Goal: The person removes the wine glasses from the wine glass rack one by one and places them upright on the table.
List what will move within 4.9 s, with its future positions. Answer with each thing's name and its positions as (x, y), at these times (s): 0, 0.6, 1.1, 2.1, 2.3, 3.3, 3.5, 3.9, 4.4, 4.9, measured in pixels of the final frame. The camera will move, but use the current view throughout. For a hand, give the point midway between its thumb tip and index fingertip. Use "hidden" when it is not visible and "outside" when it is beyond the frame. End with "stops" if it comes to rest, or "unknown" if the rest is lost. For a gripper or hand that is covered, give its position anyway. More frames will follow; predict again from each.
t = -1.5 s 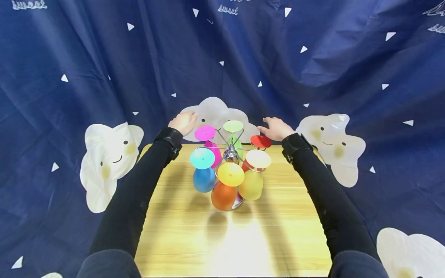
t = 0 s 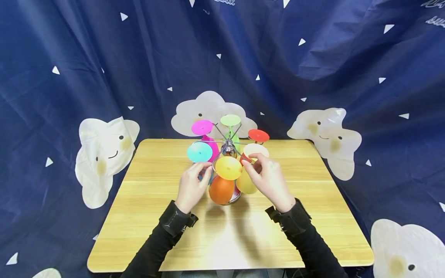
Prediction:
orange plastic wine glass: (223, 185) (224, 185) (228, 180) (217, 184) (218, 179) (231, 169) (234, 171) (242, 177) (244, 187) (245, 198)
right hand: (245, 162) (232, 165) (232, 165) (221, 164) (219, 160) (241, 153) (247, 157) (260, 165) (264, 175) (265, 189)

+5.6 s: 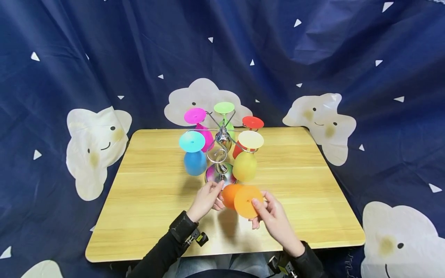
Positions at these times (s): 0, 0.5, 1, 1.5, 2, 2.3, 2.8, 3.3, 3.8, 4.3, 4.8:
orange plastic wine glass: (234, 196) (224, 201) (208, 202) (186, 193) (137, 186) (135, 177) (145, 172) (144, 172) (147, 173) stops
left hand: (223, 187) (216, 192) (207, 193) (188, 187) (152, 183) (146, 178) (153, 174) (152, 177) (153, 177) (146, 173) (158, 159)
right hand: (252, 202) (226, 230) (212, 243) (209, 214) (171, 196) (162, 187) (163, 179) (162, 181) (165, 180) (175, 183) (188, 182)

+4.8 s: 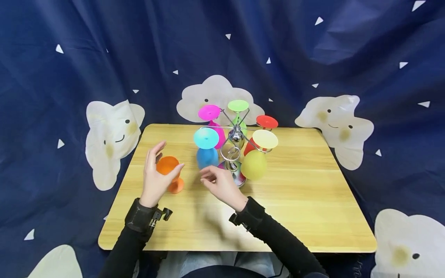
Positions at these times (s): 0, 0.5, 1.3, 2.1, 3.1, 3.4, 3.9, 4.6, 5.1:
blue plastic wine glass: (207, 154) (207, 154) (208, 155) (206, 156) (207, 148) (209, 150) (211, 150) (213, 160) (212, 168)
left hand: (173, 154) (196, 142) (207, 140) (208, 138) (209, 126) (213, 129) (220, 129) (219, 139) (206, 147)
right hand: (200, 178) (216, 171) (223, 163) (224, 163) (224, 164) (225, 163) (225, 163) (225, 163) (233, 165)

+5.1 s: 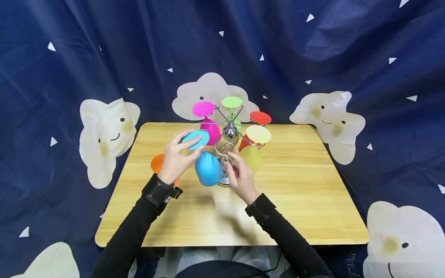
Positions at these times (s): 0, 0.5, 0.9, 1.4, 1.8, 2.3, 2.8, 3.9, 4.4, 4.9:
blue plastic wine glass: (207, 164) (202, 174) (202, 181) (206, 181) (203, 186) (198, 189) (167, 186) (128, 179) (131, 179) (134, 178)
left hand: (200, 143) (191, 155) (182, 163) (184, 170) (210, 187) (201, 187) (168, 190) (128, 182) (128, 181) (133, 182)
right hand: (227, 160) (207, 180) (207, 184) (212, 184) (207, 187) (200, 191) (168, 182) (128, 179) (131, 179) (136, 179)

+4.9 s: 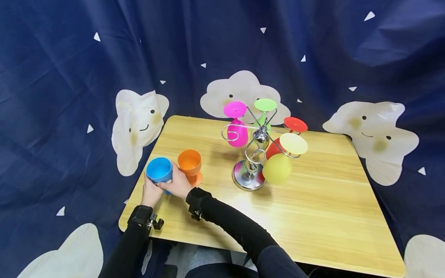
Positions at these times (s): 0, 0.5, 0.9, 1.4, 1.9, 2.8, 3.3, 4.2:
left hand: (158, 175) (152, 172) (182, 157) (269, 154) (282, 143) (273, 142) stops
right hand: (161, 173) (174, 182) (194, 181) (269, 152) (311, 137) (299, 141) (299, 142) (295, 138)

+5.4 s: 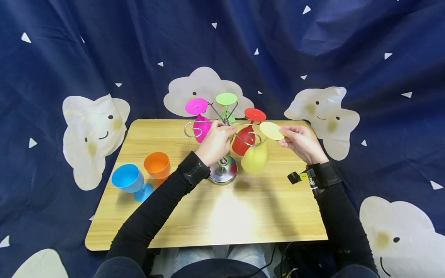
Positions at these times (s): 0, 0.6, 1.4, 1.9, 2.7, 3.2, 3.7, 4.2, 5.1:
yellow plastic wine glass: (257, 154) (264, 165) (269, 179) (271, 187) (284, 186) (283, 188) (286, 176) (287, 165) (285, 154)
left hand: (233, 134) (240, 134) (263, 180) (272, 188) (282, 188) (281, 192) (272, 170) (282, 164) (279, 157)
right hand: (278, 130) (288, 147) (292, 172) (292, 184) (281, 176) (275, 173) (290, 161) (287, 159) (286, 148)

